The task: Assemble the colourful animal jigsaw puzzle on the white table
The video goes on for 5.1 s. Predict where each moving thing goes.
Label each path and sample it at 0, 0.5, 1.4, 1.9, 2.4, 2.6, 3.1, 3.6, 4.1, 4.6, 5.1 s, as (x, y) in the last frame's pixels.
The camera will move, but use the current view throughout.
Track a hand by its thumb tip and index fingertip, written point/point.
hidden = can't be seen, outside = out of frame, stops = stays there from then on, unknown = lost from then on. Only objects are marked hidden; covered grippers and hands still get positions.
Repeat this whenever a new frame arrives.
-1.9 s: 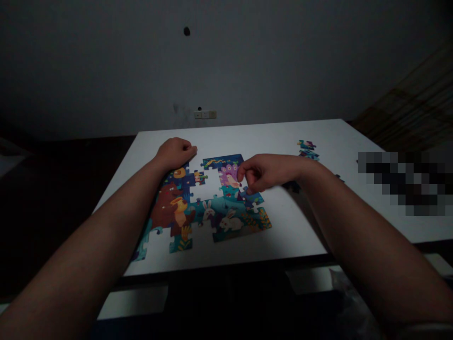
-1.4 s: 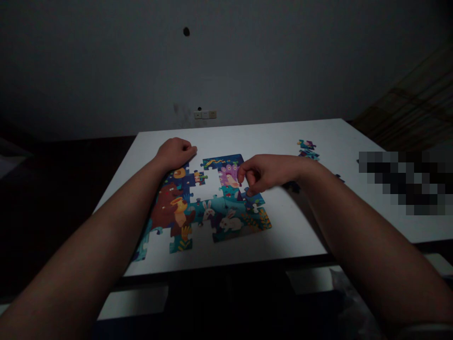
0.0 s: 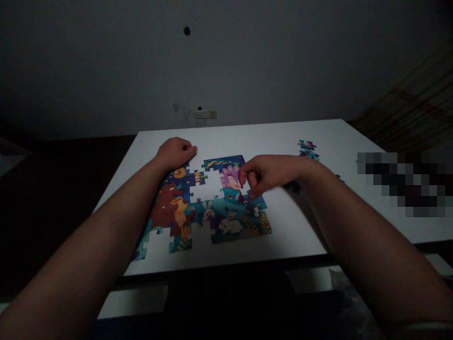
blue and teal jigsaw piece: (256, 203) (255, 199) stops
right hand: (250, 203)/(245, 189) (248, 199)/(243, 186) (243, 195)/(242, 185) (241, 194)/(241, 185) (239, 193)/(240, 185) (238, 193)/(241, 185) (238, 193)/(242, 186) (237, 192)/(242, 185) (237, 192)/(242, 185) (246, 197)/(239, 185) (247, 196)/(239, 185)

